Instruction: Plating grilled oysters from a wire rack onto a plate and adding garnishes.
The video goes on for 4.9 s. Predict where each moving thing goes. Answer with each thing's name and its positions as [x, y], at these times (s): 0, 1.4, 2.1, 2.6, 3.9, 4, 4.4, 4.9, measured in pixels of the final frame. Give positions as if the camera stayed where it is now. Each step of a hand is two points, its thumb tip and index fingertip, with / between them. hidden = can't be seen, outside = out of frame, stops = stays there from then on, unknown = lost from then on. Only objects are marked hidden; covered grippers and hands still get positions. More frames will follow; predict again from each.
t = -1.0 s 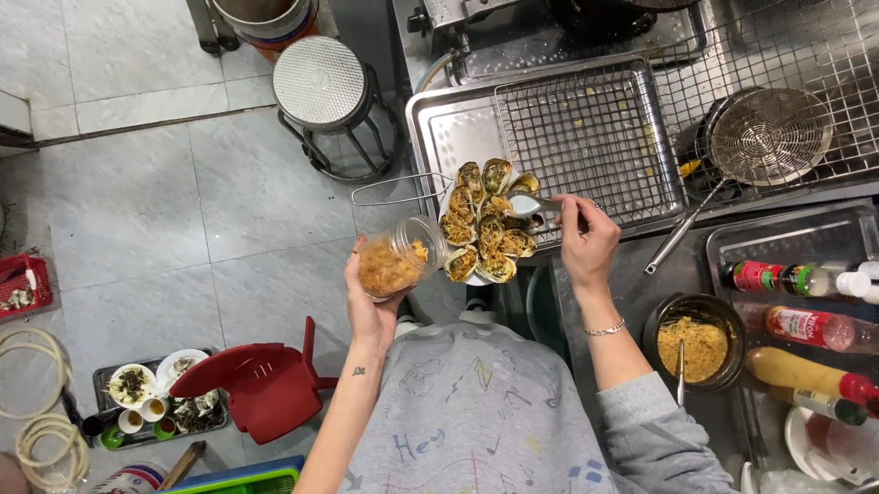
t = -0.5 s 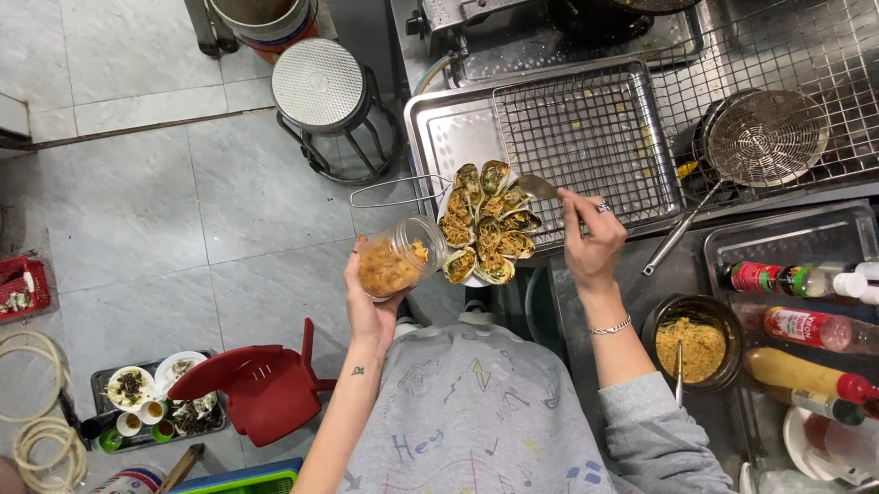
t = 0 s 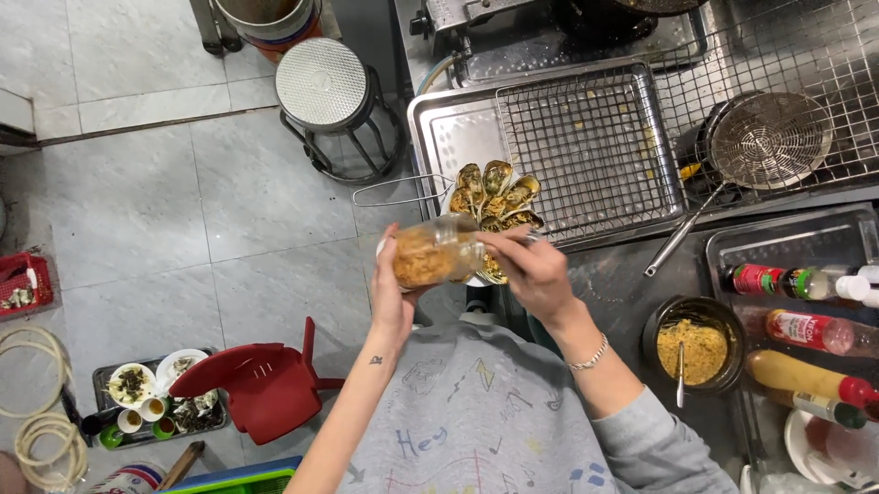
clear jar of fried garnish: [434, 252] [417, 251] [419, 248] [401, 249] [396, 252] [397, 252] [398, 252] [430, 274]
metal spoon: [488, 237] [511, 224] [501, 216] [523, 177] [507, 177] [501, 176] [502, 184] [466, 273]
left hand: [389, 238]/[393, 224] [374, 245]/[380, 232] [375, 242]/[380, 229] [356, 247]/[363, 234] [351, 248]/[356, 236] [350, 249]/[355, 236] [352, 247]/[359, 234] [393, 248]/[414, 233]
right hand: [494, 250]/[482, 249] [540, 228]/[527, 228] [535, 207]/[517, 208] [540, 191]/[532, 183] [522, 182]/[511, 178] [515, 186]/[505, 180] [517, 202]/[509, 191] [466, 292]/[450, 278]

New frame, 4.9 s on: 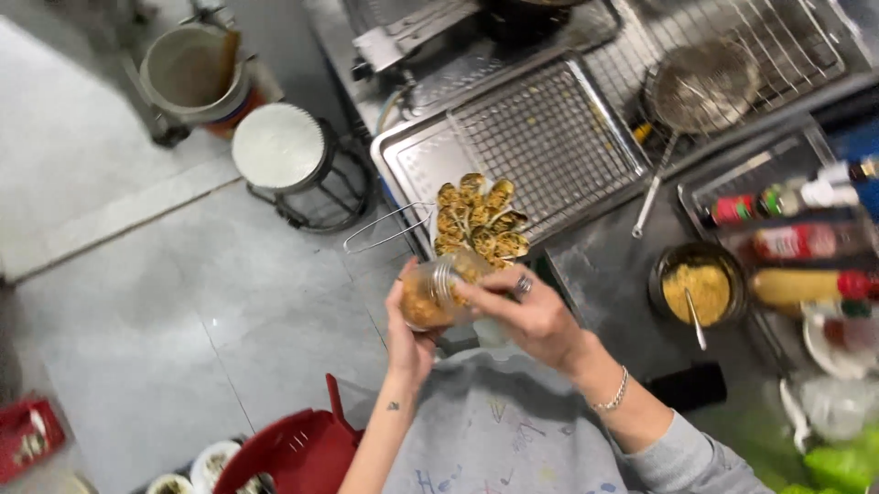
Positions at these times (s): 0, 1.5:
clear jar of fried garnish: [439, 292] [785, 269]
left hand: [399, 279]/[413, 259] [599, 238]/[585, 232]
right hand: [482, 299]/[464, 290] outside/[823, 231]

